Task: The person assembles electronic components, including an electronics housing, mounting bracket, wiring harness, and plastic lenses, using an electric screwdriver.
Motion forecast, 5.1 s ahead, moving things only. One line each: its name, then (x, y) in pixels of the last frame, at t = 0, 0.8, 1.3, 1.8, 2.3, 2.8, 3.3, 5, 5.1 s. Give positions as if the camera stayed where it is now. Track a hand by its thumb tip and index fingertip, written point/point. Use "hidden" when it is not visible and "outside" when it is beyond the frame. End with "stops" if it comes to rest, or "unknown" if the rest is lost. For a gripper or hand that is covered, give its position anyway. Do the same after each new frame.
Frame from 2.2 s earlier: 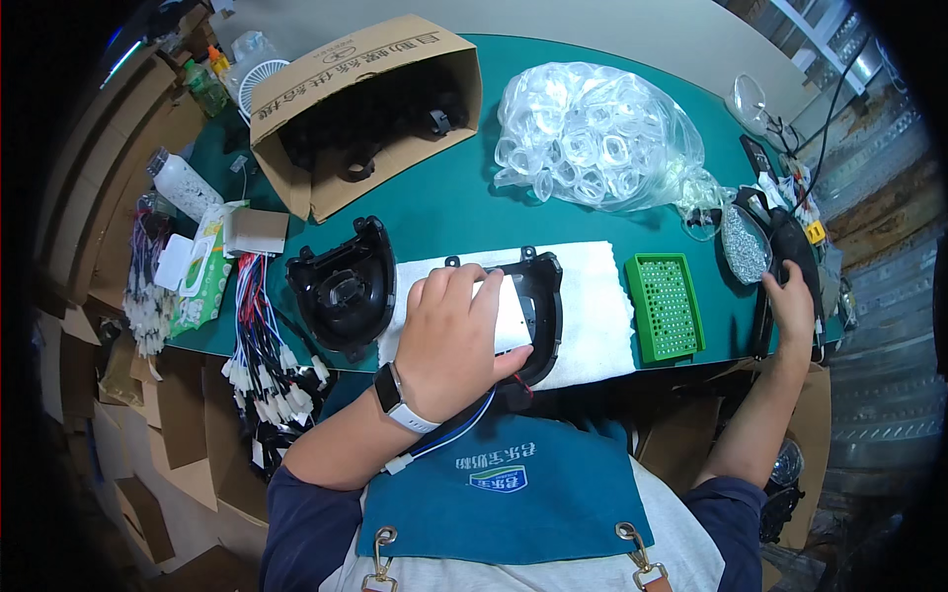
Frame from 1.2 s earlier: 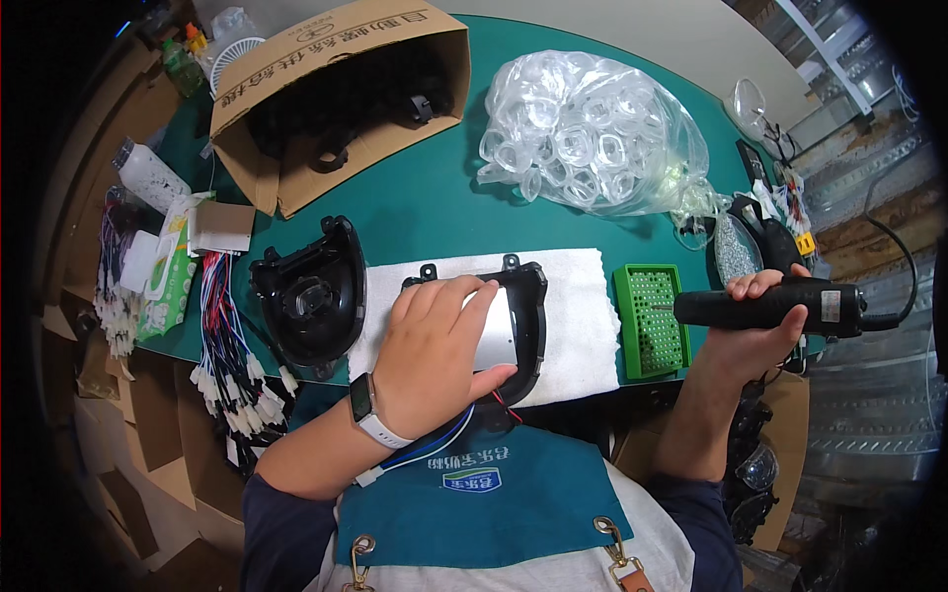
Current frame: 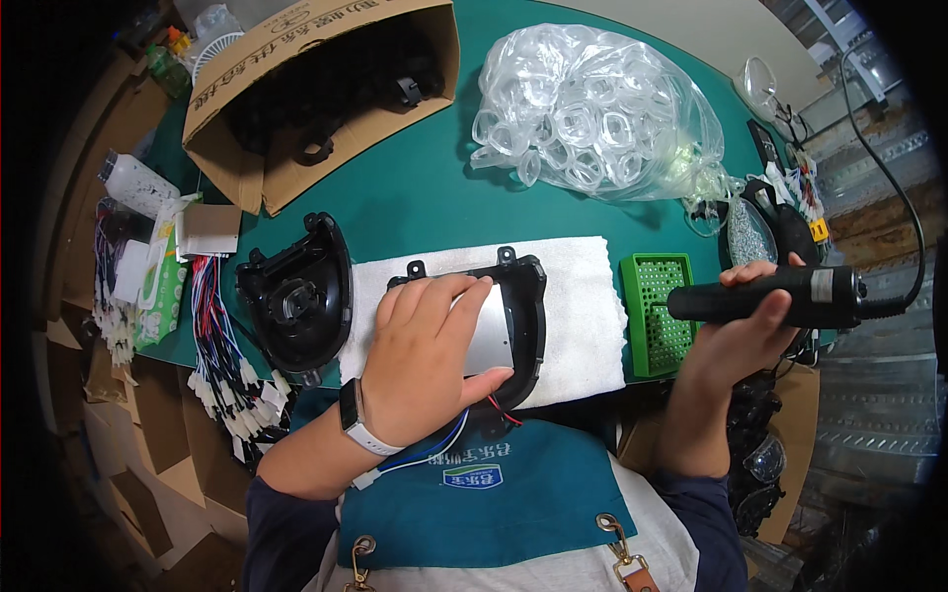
black electric screwdriver: (767, 299) (821, 351) (721, 401) (687, 398) (655, 304) (821, 338) (782, 314) (623, 401) (602, 418)
black plastic lamp housing: (474, 329) (476, 336) (476, 338) (478, 340) (480, 339) (473, 333) (483, 340) (519, 335) (519, 335)
silver LED board with wires: (480, 330) (465, 336) (489, 328) (490, 330) (497, 328) (473, 326) (488, 333) (521, 324) (521, 324)
left hand: (492, 373)/(485, 287) (481, 381)/(471, 284) (510, 364)/(494, 283) (510, 366)/(495, 284) (508, 362)/(502, 285) (492, 378)/(450, 271) (485, 378)/(457, 289) (519, 372)/(505, 282) (518, 373)/(504, 282)
right hand: (781, 295)/(793, 255) (857, 369)/(866, 292) (726, 467)/(776, 282) (671, 451)/(717, 272) (589, 361)/(601, 211) (835, 356)/(852, 280) (780, 307)/(797, 261) (600, 466)/(668, 268) (564, 478)/(636, 277)

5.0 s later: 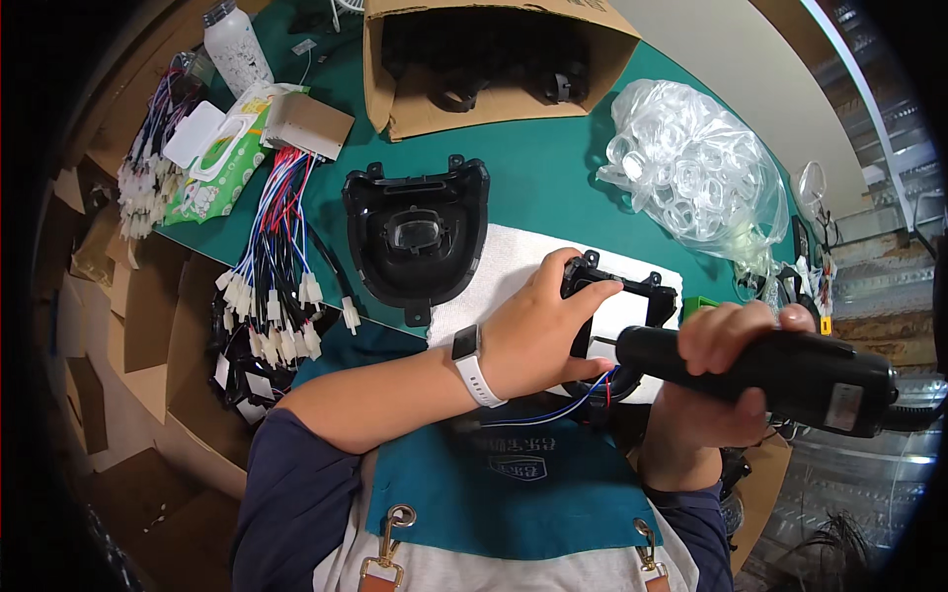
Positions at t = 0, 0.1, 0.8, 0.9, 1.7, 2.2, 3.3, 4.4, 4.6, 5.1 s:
black electric screwdriver: (763, 371) (760, 376) (748, 340) (751, 337) hidden hidden (778, 432) (801, 444) (803, 439) (804, 436)
black plastic lamp housing: (612, 333) (612, 333) (609, 330) (610, 330) (286, 399) (221, 390) hidden hidden hidden hidden
silver LED board with wires: (616, 324) (616, 324) (610, 315) (611, 313) (276, 405) (210, 384) hidden hidden hidden hidden
black plastic lamp housing: (416, 237) (416, 237) (416, 237) (416, 237) (416, 237) (416, 237) (565, 309) (562, 318) stops
silver LED board with wires: hidden hidden hidden hidden hidden hidden hidden (302, 89) (178, 20) (590, 320)
left hand: (596, 366)/(619, 285) (595, 367)/(618, 284) (599, 364)/(612, 282) (598, 364)/(613, 281) (262, 477)/(258, 333) (191, 381)/(187, 389) (553, 428)/(595, 385) (296, 126)/(307, 57) unknown
right hand: (757, 406)/(790, 302) (743, 411)/(782, 301) (716, 431)/(713, 290) (719, 436)/(709, 301) unknown

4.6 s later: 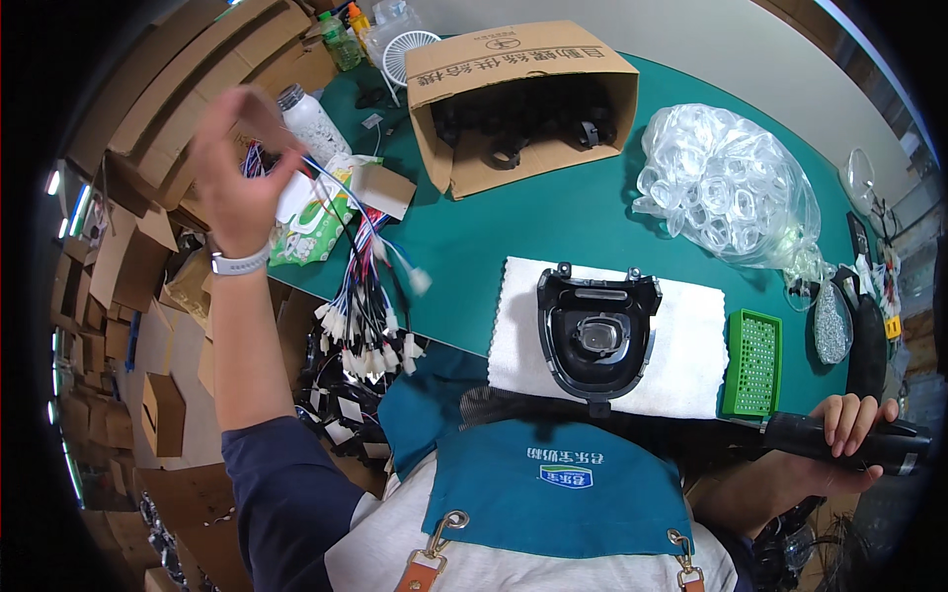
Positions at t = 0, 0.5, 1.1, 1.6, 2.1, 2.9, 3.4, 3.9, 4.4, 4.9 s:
black electric screwdriver: (847, 441) (847, 436) (848, 392) (837, 381) (840, 387) (770, 362) (750, 352) (753, 335) (846, 386) (838, 360)
black plastic lamp housing: (597, 336) (597, 336) (592, 329) (594, 332) (596, 329) (597, 333) (597, 332) (597, 333) (591, 331) (631, 350)
silver LED board with wires: (262, 121) (600, 327) (599, 326) (599, 329) (596, 329) (605, 327) (607, 329) (605, 325) (597, 324) (636, 344)
left hand: (302, 146)/(256, 94) (595, 382)/(608, 285) (601, 362)/(610, 296) (598, 366)/(611, 298) (594, 364)/(606, 293) (613, 365)/(616, 294) (614, 367)/(617, 295) (612, 364)/(612, 297) (585, 368)/(577, 277) (618, 384)/(626, 305)
right hand: (869, 474)/(885, 409) (866, 471)/(882, 394) (857, 401)/(871, 352) (842, 381)/(854, 340) (850, 372)/(867, 354) (774, 414)/(798, 300) (723, 399)/(757, 291) (706, 378)/(733, 266) (852, 379)/(868, 350) (837, 362)/(849, 325)

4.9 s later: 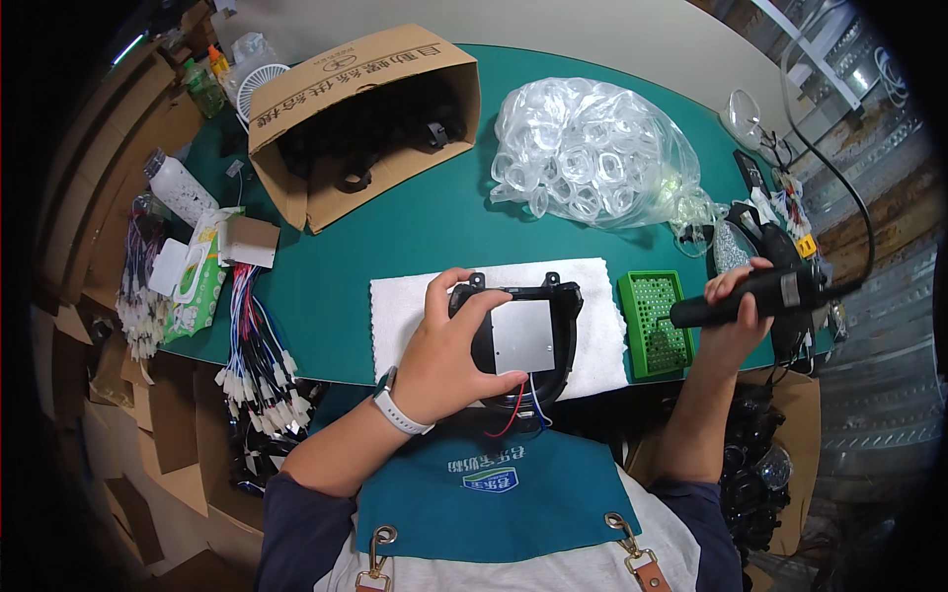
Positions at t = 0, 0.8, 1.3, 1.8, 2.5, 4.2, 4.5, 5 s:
black electric screwdriver: (749, 297) (717, 365) (550, 353) (562, 352) (455, 367) (700, 294) stops
black plastic lamp housing: (517, 343) (522, 339) (528, 336) (530, 337) (530, 338) (284, 462) (258, 467) hidden
left hand: (515, 379)/(500, 299) (523, 373)/(508, 299) (528, 372)/(513, 297) (533, 372)/(514, 296) (526, 374)/(515, 295) (298, 410)/(284, 375) (268, 425)/(256, 407) (271, 450)/(263, 444)
right hand: (747, 301)/(754, 261) (787, 396)/(801, 284) (658, 381)/(685, 258) (664, 372)/(691, 254) (569, 395)/(619, 260) (763, 405)/(772, 401) (663, 471)/(680, 458) (676, 491)/(688, 477)

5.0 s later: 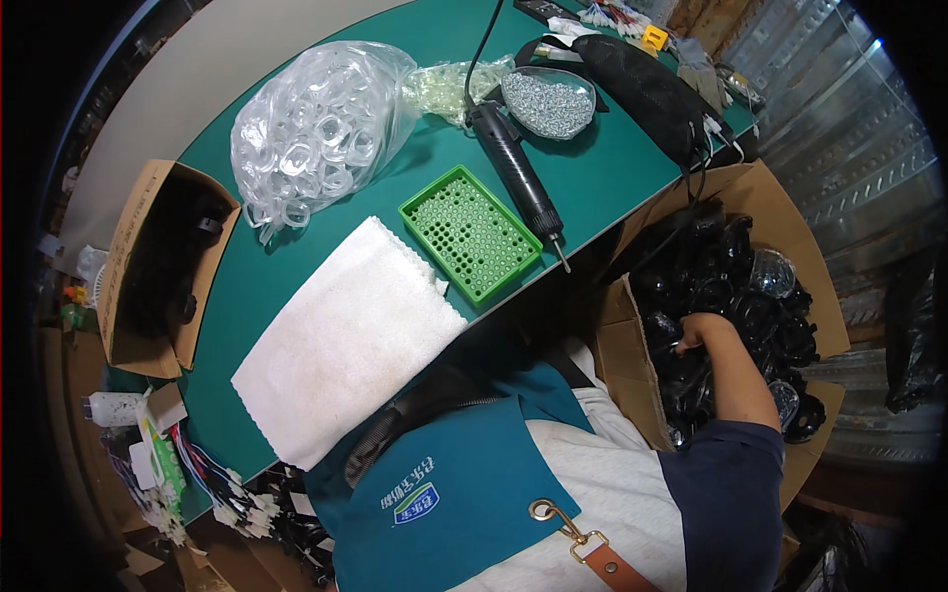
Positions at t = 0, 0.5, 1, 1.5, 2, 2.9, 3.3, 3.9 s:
black plastic lamp housing: hidden (788, 163) (280, 369) (296, 334) (282, 376) (295, 386) stops
black plastic lamp housing: hidden (797, 266) (379, 443) (376, 364) (368, 288) (362, 319) stops
left hand: (319, 541)/(313, 540) (372, 557)/(369, 555) (207, 422)/(244, 373) (280, 419)/(260, 382) (314, 437)/(300, 428) (319, 171)/(295, 157) (319, 176)/(301, 157) (274, 254)/(248, 213)
right hand: (678, 357)/(684, 334) (797, 249)/(806, 193) (400, 394)/(323, 367) (377, 322)/(344, 267) (412, 322)/(417, 293) (341, 143)/(362, 117) (341, 132)/(351, 108) (354, 195)/(312, 157)

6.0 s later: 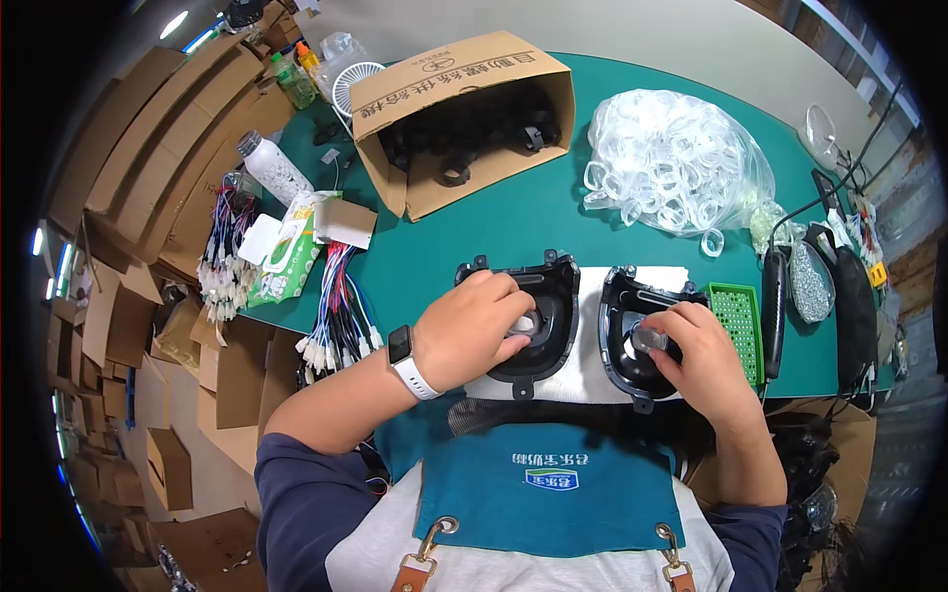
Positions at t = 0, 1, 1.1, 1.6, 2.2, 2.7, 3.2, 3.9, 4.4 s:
black plastic lamp housing: (520, 323) (520, 321) (521, 320) (499, 319) (489, 318) stops
black plastic lamp housing: (649, 336) (653, 335) (654, 334) (618, 325) (607, 323) stops
clear plastic lens: (521, 323) (520, 320) (521, 319) (497, 318) stops
clear plastic lens: (649, 339) (647, 338) (648, 337) (608, 325) stops
left hand: (518, 342)/(526, 308) (510, 392)/(538, 339) (508, 396)/(538, 345) (500, 385)/(515, 368) (470, 184)/(472, 167) (456, 187)/(460, 184) (495, 315)/(505, 294) (490, 338)/(513, 297) (493, 342)/(511, 294)
right hand: (657, 355)/(653, 336) (656, 398)/(649, 351) (655, 400)/(651, 351) (594, 391)/(591, 377) (582, 262)/(579, 216) (533, 148)/(540, 146) (632, 344)/(625, 324) (634, 345)/(616, 302) (635, 348)/(619, 306)

